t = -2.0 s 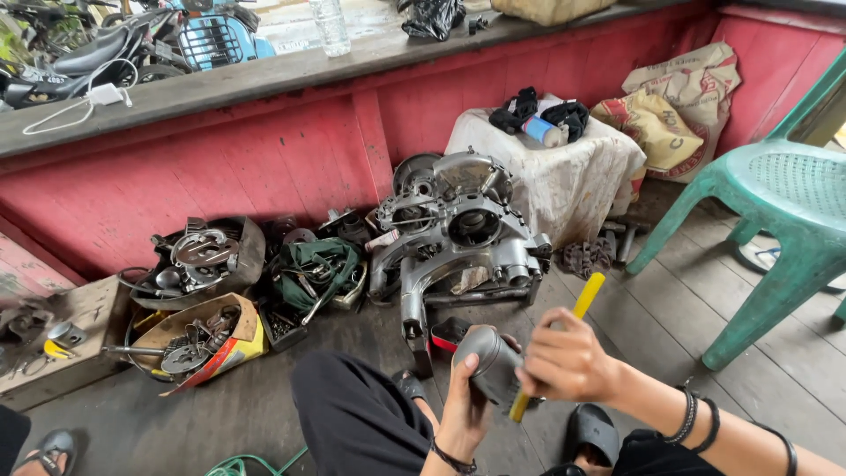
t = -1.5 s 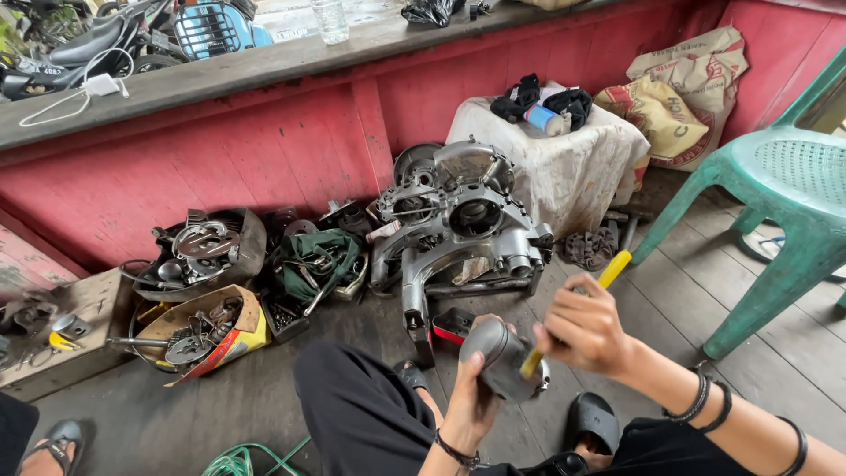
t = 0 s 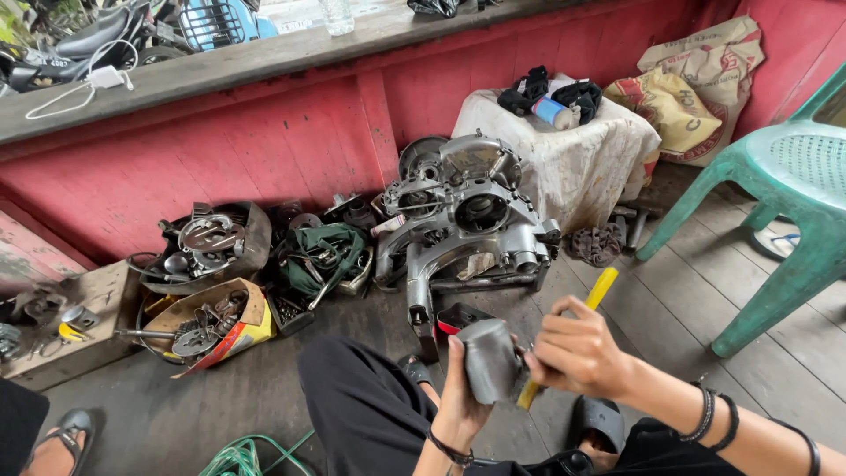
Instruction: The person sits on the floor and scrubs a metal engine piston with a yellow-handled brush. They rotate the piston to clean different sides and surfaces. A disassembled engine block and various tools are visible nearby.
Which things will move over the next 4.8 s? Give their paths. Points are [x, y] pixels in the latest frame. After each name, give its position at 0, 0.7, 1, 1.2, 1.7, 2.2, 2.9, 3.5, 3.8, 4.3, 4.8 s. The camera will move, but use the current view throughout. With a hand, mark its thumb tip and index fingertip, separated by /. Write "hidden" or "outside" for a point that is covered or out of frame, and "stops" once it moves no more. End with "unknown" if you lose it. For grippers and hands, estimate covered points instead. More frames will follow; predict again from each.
metal engine piston: [490, 362] [501, 367] [506, 371] [512, 366] [504, 372] stops
yellow-handled brush: [567, 340] [573, 345] [580, 338] [604, 305] [579, 340] [599, 320] [602, 309] [602, 313] [597, 314] [570, 356] [563, 359]
left hand: [449, 338]/[504, 331] [461, 332]/[524, 333] [470, 329]/[524, 335] [474, 329]/[532, 329] [470, 329]/[526, 335] [487, 351]/[522, 341] [483, 338]/[534, 345] [488, 343]/[532, 347] [488, 341]/[532, 348] [485, 341]/[525, 342] [500, 344]/[532, 346]
right hand: [527, 351]/[542, 363] [535, 356]/[546, 368] [544, 355]/[555, 371] [558, 318]/[571, 333] [536, 357]/[549, 368] [551, 339]/[569, 352] [554, 323]/[570, 339] [561, 323]/[571, 343] [559, 325]/[567, 346] [529, 381]/[543, 390] [518, 384]/[530, 381]

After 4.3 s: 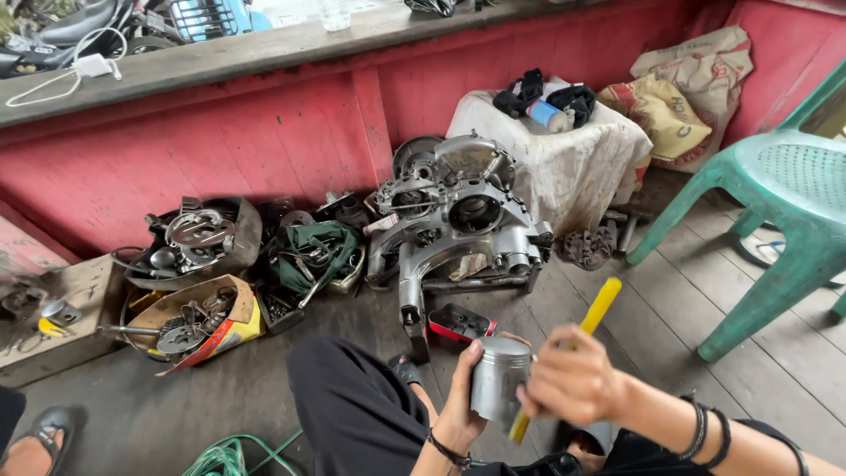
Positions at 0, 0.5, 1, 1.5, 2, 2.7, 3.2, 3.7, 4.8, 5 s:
metal engine piston: [500, 379] [503, 377] [503, 379] [509, 376] [496, 371] [503, 376] [497, 374] [495, 369] [495, 345] [497, 348]
yellow-handled brush: [564, 360] [558, 362] [588, 319] [573, 351] [585, 319] [580, 330] [560, 348] [575, 325] [560, 339] [576, 321]
left hand: [479, 343]/[519, 344] [494, 347]/[526, 349] [482, 345]/[519, 345] [497, 348]/[525, 346] [474, 339]/[509, 337] [485, 344]/[519, 341] [481, 346]/[510, 342] [473, 341]/[506, 338] [481, 343]/[480, 308] [475, 342]/[482, 311]
right hand: [524, 384]/[536, 393] [512, 387]/[524, 384] [542, 327]/[557, 344] [522, 371]/[542, 385] [540, 323]/[554, 343] [531, 339]/[549, 361] [520, 362]/[538, 384] [531, 330]/[544, 347] [509, 357]/[520, 365] [528, 328]/[548, 349]

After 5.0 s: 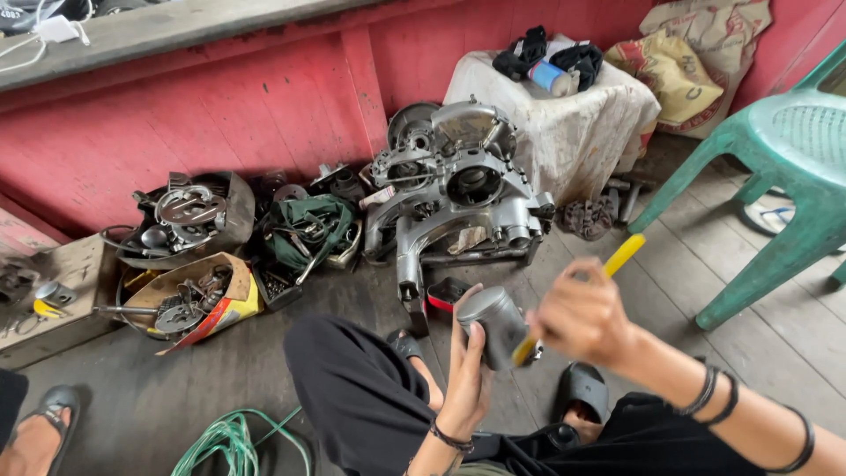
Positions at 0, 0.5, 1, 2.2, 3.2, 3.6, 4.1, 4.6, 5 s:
metal engine piston: [496, 328] [488, 322] [498, 324] [521, 345] [525, 354] [522, 353] [530, 358] [519, 353] [518, 351]
yellow-handled brush: [579, 300] [578, 286] [559, 315] [585, 258] [574, 309] [569, 306] [601, 270] [558, 331] [558, 323]
left hand: [473, 323]/[480, 289] [461, 319]/[471, 286] [477, 328]/[485, 291] [550, 382]/[512, 304] [547, 378]/[530, 326] [548, 381]/[526, 325] [548, 379]/[529, 323] [527, 364]/[530, 326] [538, 356]/[528, 324]
right hand: [528, 309]/[549, 329] [530, 292]/[542, 307] [508, 332]/[525, 341] [531, 292]/[553, 282] [513, 340]/[539, 346] [511, 338]/[534, 344] [539, 288]/[562, 299] [507, 367]/[528, 362] [508, 365]/[531, 357]

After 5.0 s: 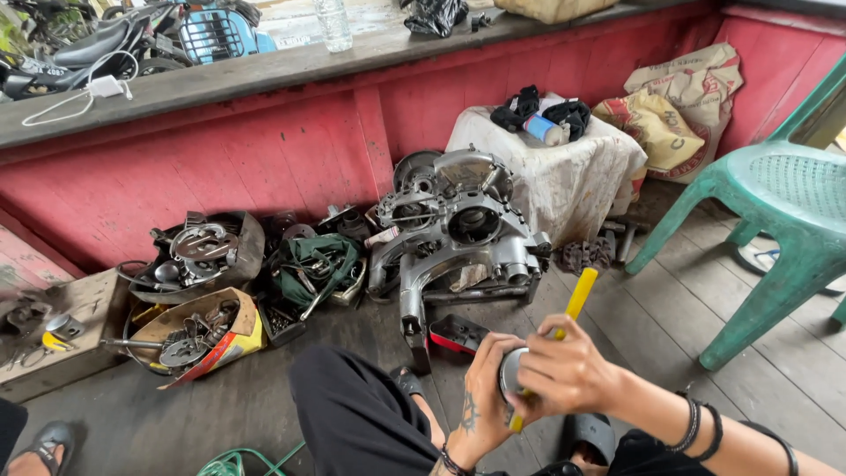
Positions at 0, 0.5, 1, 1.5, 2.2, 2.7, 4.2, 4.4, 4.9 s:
metal engine piston: [516, 376] [532, 388] [506, 377] [476, 364] [482, 360] [488, 377] [475, 380] stops
yellow-handled brush: [553, 349] [573, 311] [561, 321] [545, 311] [561, 403] [629, 372] [544, 410] [576, 391] [558, 409]
left hand: [535, 381]/[525, 350] [543, 413]/[531, 357] [534, 398]/[513, 348] [479, 362]/[477, 323] [448, 341]/[479, 320] [459, 359]/[486, 330] [445, 368]/[476, 336] [451, 370]/[486, 347] [452, 368]/[485, 339]
right hand: [507, 389]/[528, 382] [518, 338]/[539, 341] [512, 352]/[536, 360] [510, 339]/[516, 336] [566, 391]/[549, 373] [615, 372]/[593, 362] [530, 422]/[503, 426] [571, 393]/[545, 397] [546, 420]/[520, 423]

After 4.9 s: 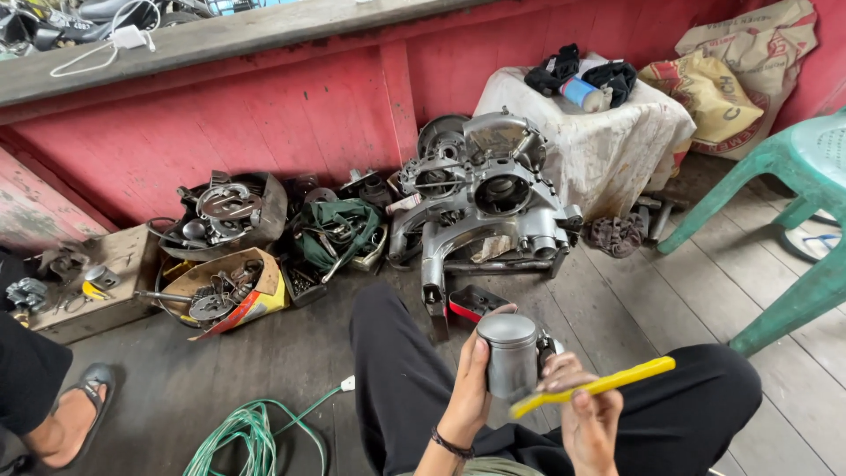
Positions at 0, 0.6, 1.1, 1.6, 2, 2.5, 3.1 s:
metal engine piston: [509, 354] [506, 357] [509, 360] [506, 356] [510, 356] [509, 358] [515, 302]
yellow-handled brush: [592, 386] [589, 396] [610, 370] [590, 392] [603, 377] [603, 361] [617, 265]
left hand: [483, 338]/[516, 310] [478, 341]/[514, 311] [483, 340]/[516, 317] [478, 339]/[512, 314] [485, 340]/[515, 316] [480, 336]/[518, 318] [482, 275]/[508, 262]
right hand: [579, 396]/[549, 397] [575, 406]/[544, 407] [603, 368]/[577, 376] [573, 397]/[546, 403] [588, 382]/[561, 384] [591, 367]/[563, 370] [597, 271]/[571, 279]

